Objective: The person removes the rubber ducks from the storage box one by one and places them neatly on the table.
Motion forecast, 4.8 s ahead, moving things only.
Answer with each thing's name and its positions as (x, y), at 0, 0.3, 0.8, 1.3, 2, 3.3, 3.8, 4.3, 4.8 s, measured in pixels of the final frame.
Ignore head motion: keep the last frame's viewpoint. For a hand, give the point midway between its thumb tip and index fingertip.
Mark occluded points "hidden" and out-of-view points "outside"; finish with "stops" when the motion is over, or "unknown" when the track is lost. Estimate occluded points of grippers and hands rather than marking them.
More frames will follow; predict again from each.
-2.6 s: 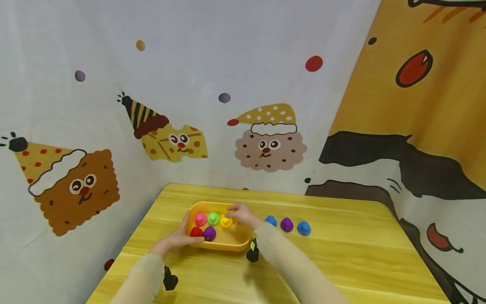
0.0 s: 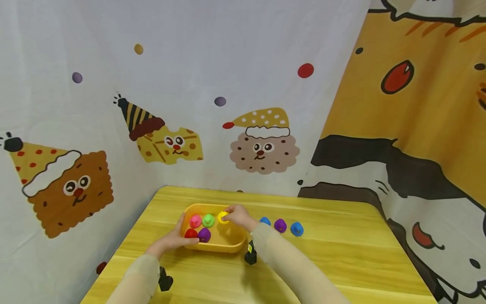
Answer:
yellow rubber duck: (223, 217) (225, 215) (232, 212) (242, 210) (263, 210) (296, 213) (306, 217) (310, 222) (313, 224)
right hand: (223, 217) (224, 214) (232, 210) (242, 209) (262, 208) (297, 212) (307, 215) (312, 220) (315, 223)

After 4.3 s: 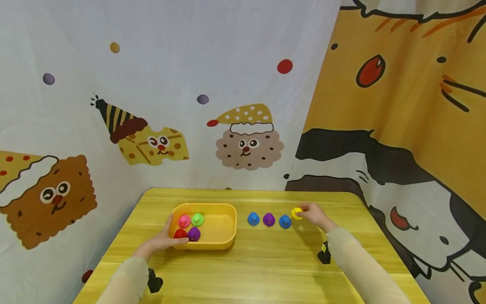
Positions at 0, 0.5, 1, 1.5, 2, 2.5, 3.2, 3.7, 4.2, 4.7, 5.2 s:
yellow rubber duck: (297, 214) (300, 216) (301, 219) (301, 221) stops
right hand: (299, 212) (302, 214) (303, 218) (303, 219) (303, 220) (303, 222) (304, 220) (298, 212) (275, 206) (248, 204) (230, 207)

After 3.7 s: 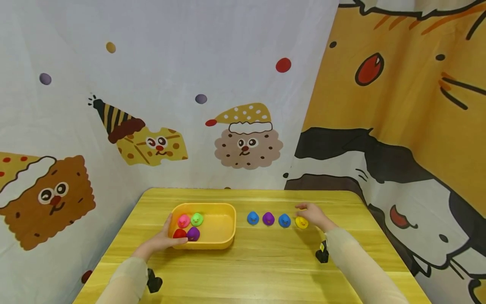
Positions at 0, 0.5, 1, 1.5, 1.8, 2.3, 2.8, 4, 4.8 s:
right hand: (297, 211) (274, 205) (247, 203) (229, 207) (219, 209) (202, 218) (194, 227) (190, 235) (194, 227)

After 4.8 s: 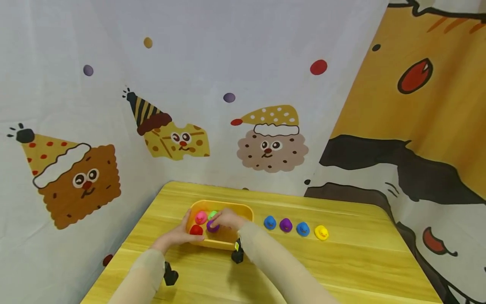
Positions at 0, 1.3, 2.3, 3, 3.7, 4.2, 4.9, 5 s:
purple rubber duck: (213, 226) (232, 215) (253, 214) (265, 220) (270, 230) (271, 235) (271, 243) (271, 243)
right hand: (211, 225) (230, 214) (251, 211) (264, 217) (269, 228) (269, 233) (270, 241) (270, 241)

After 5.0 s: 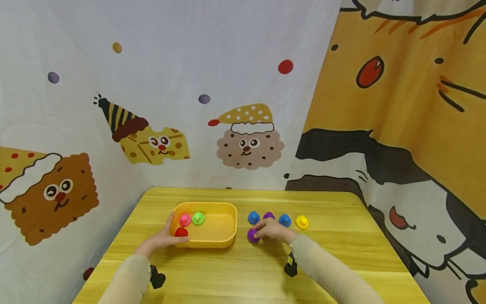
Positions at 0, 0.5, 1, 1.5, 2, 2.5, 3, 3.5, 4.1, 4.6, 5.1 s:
right hand: (254, 235) (253, 235) (254, 233) (246, 222) (227, 212) (211, 210) (201, 211) (197, 216) stops

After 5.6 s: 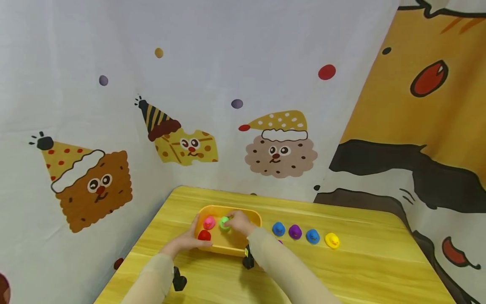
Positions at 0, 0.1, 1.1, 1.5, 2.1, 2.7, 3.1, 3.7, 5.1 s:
green rubber duck: (225, 223) (225, 223) (238, 221) (249, 222) (263, 222) (279, 227) (287, 231) (296, 241) (296, 251)
right hand: (225, 223) (225, 222) (238, 221) (249, 222) (263, 222) (280, 227) (289, 233) (297, 242) (298, 253)

